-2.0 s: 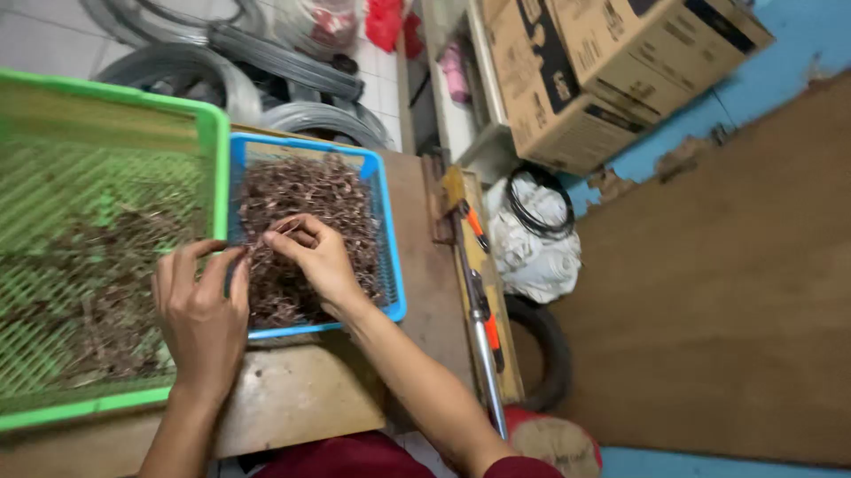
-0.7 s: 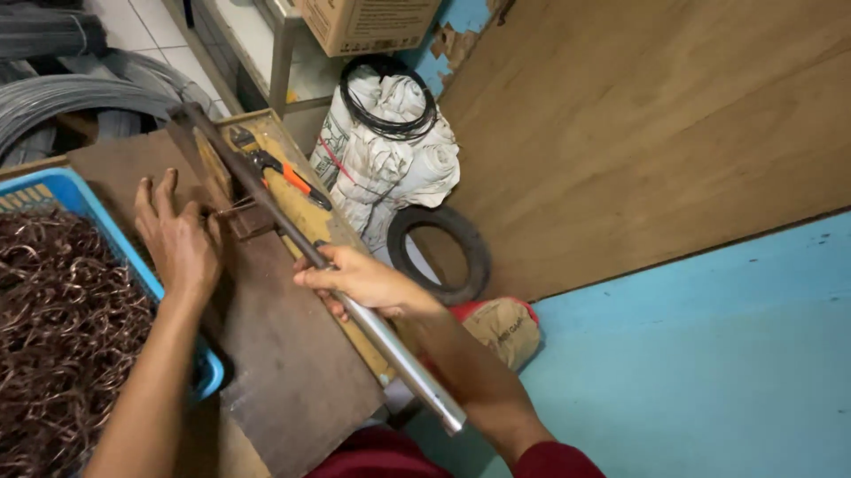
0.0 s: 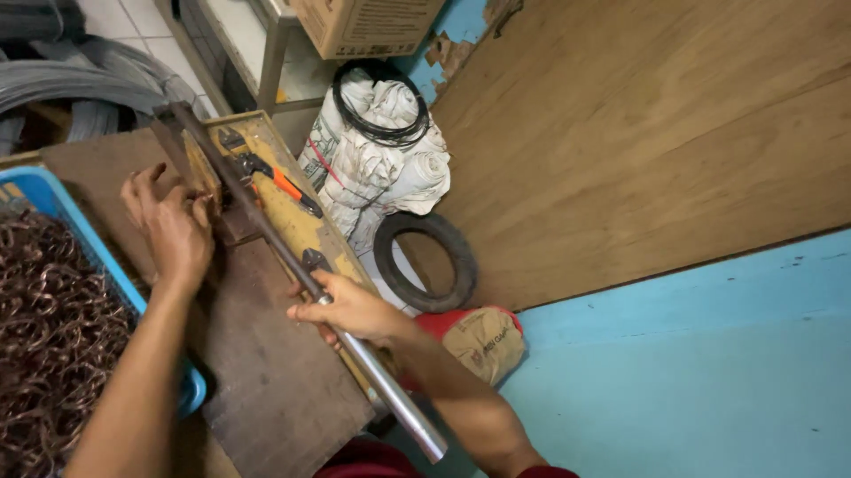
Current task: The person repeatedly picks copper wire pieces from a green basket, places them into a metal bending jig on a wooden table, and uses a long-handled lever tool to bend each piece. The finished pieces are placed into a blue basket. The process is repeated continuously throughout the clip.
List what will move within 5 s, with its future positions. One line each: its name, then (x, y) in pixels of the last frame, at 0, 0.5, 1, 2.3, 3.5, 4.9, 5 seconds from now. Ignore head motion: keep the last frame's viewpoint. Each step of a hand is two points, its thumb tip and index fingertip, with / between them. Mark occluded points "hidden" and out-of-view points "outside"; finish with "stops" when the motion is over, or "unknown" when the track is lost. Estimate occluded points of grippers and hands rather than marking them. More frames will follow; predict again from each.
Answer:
long metal lever handle: (300, 274) (293, 272) (287, 271) (282, 277) (297, 301) stops
short copper wire piece: (207, 197) (208, 187) (211, 195) (210, 201) (145, 380) hidden hidden
left hand: (199, 202)/(199, 193) (200, 192)/(195, 181) (206, 201)/(203, 195) (201, 204)/(195, 201) (133, 408)/(124, 399) outside outside
right hand: (296, 317)/(292, 297) (295, 308)/(295, 299) (295, 298)/(306, 295) (291, 307)/(306, 304) (265, 348)/(256, 287) (95, 455)/(90, 414) (138, 431)/(130, 395)

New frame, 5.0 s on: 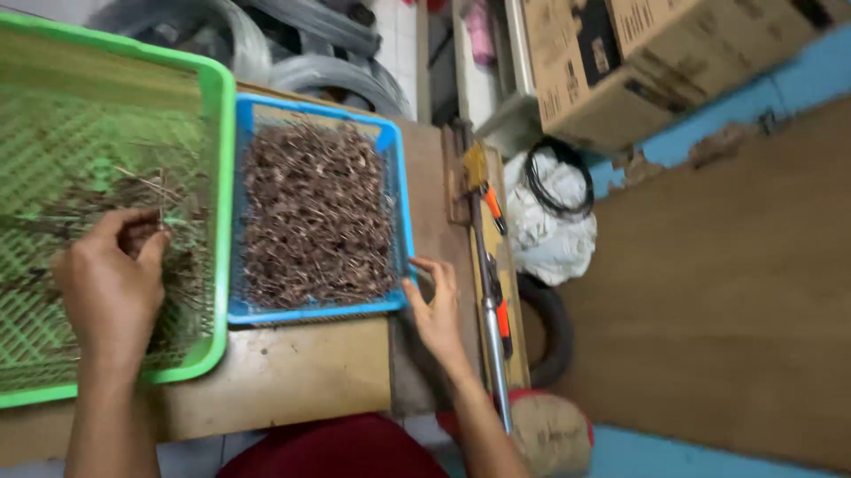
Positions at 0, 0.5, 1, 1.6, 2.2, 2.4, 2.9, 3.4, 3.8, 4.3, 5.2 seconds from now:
long metal lever handle: (484, 276) (484, 276) (526, 257) (526, 257) (502, 260) (499, 257) (496, 263) (488, 263) (478, 262) (487, 252) (488, 269)
short copper wire piece: (161, 212) (401, 207) (470, 213) (463, 196) (468, 190) (470, 188) (469, 191) (464, 192) hidden hidden hidden
left hand: (157, 240)/(144, 219) (380, 227)/(383, 207) (447, 221)/(455, 211) (450, 199)/(454, 196) (460, 191)/(469, 184) (460, 189)/(470, 181) (464, 191)/(466, 186) (459, 190)/(459, 183) (443, 180)/(444, 177) (459, 180)/(456, 175) (463, 190)/(461, 182)
right hand: (405, 284)/(412, 261) (474, 298)/(498, 274) (520, 271)/(514, 272) (520, 280)/(515, 273) (495, 290)/(493, 287) (494, 289)/(491, 287) (490, 288)/(490, 292) (487, 286)/(492, 286) (473, 284)/(488, 283) (478, 274)/(494, 269) (486, 283)/(493, 289)

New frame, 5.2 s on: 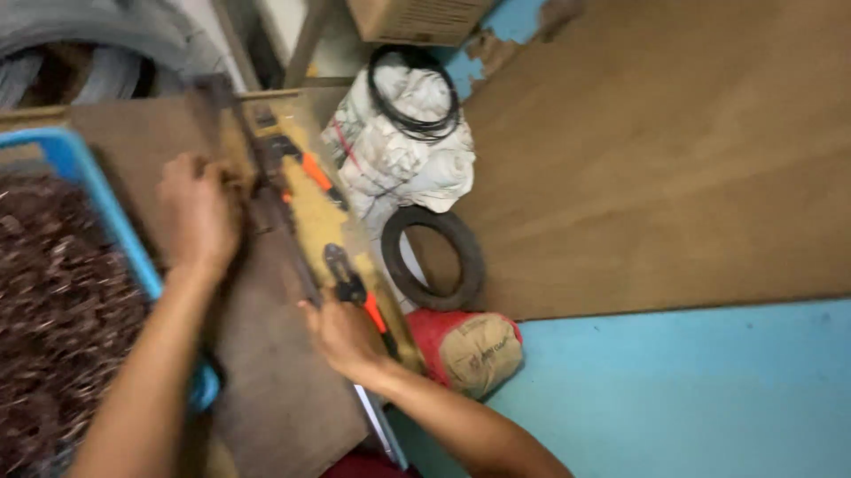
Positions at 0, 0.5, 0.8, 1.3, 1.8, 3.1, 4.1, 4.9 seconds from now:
long metal lever handle: (308, 281) (320, 287) (312, 292) (315, 304) (315, 304) (315, 304) (315, 304) (359, 287)
short copper wire piece: hidden (260, 214) (197, 269) (142, 386) (36, 404) hidden hidden hidden
short copper wire piece: hidden hidden hidden hidden hidden outside (260, 362) (250, 236)
left hand: (230, 186)/(225, 174) (250, 220)/(243, 216) (176, 294)/(163, 301) (118, 423)/(104, 415) outside outside (221, 377)/(215, 370) (233, 240)/(227, 230)
right hand: (306, 307)/(325, 301) (308, 317)/(325, 329) (305, 325)/(326, 313) (184, 380)/(183, 328) (37, 388)/(21, 393) outside (295, 361)/(294, 355) (344, 319)/(342, 304)

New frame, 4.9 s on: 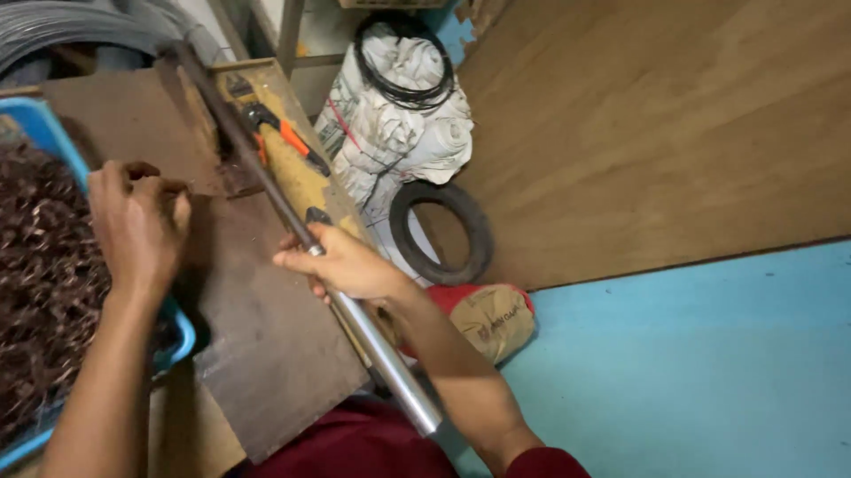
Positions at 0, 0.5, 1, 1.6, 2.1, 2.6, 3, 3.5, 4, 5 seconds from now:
long metal lever handle: (300, 234) (289, 231) (282, 228) (278, 231) (274, 224) (281, 229) (287, 233) (291, 241) (290, 252) (262, 271)
short copper wire piece: (197, 195) (215, 166) (205, 147) (202, 149) (200, 144) hidden hidden hidden (201, 188) (155, 336)
left hand: (179, 200)/(171, 190) (196, 175)/(189, 165) (195, 152)/(190, 144) (190, 149)/(189, 143) (180, 139)/(180, 135) (182, 138)/(165, 114) (179, 150)/(172, 132) (197, 153)/(190, 144) (188, 190)/(182, 187) (154, 349)/(145, 341)
right hand: (283, 263)/(287, 253) (277, 274)/(281, 260) (275, 275)/(282, 264) (280, 258)/(297, 272) (280, 258)/(303, 277) (287, 269)/(301, 271) (295, 278)/(311, 274) (292, 274)/(312, 281) (278, 290)/(308, 308) (167, 341)/(154, 308)

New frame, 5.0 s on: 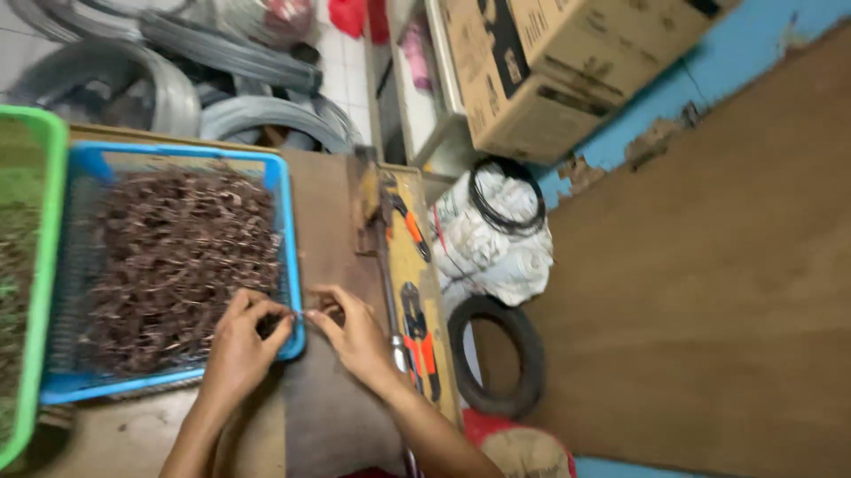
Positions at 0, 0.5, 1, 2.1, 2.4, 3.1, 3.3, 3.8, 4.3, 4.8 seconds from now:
short copper wire piece: (299, 313) (239, 285) hidden hidden hidden hidden hidden hidden hidden hidden
bunch of straight copper wire pieces: (13, 285) (13, 285) (13, 285) (8, 317) (17, 327) outside outside outside outside outside
left hand: (289, 324)/(287, 317) (170, 355)/(163, 332) (29, 378)/outside (3, 393)/outside outside (1, 414)/outside outside outside (5, 434)/outside outside
right hand: (310, 317)/(312, 292) (239, 284)/(237, 275) (60, 319)/(36, 282) (45, 352)/(44, 316) (34, 378)/(50, 337) (45, 384)/outside (62, 358)/outside (30, 361)/outside (13, 366)/outside outside

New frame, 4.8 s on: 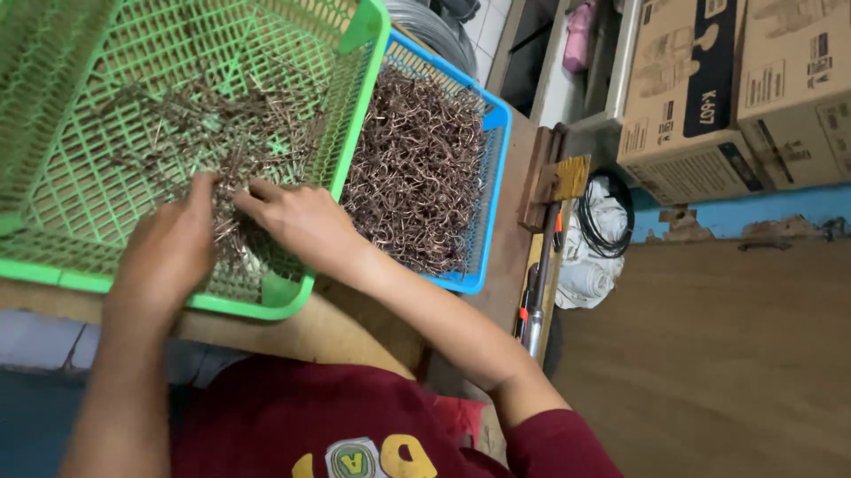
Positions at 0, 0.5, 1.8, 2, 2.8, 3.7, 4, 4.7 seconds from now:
bunch of straight copper wire pieces: (229, 153) (237, 166) (248, 176) (256, 170) (252, 179) (247, 164) (247, 169) (241, 142)
left hand: (189, 237)/(208, 182) (236, 227)/(237, 175) (238, 175)/(225, 141) (238, 173)/(227, 138) (249, 188)/(236, 153) (213, 149)/(221, 113) (190, 133)/(188, 91) (223, 246)/(211, 196)
right hand: (265, 212)/(251, 194) (288, 167)/(283, 154) (242, 26)/(236, 5) (276, 96)/(263, 89) (259, 139)/(267, 108) (277, 171)/(270, 145) (277, 110)/(273, 101) (271, 235)/(253, 169)

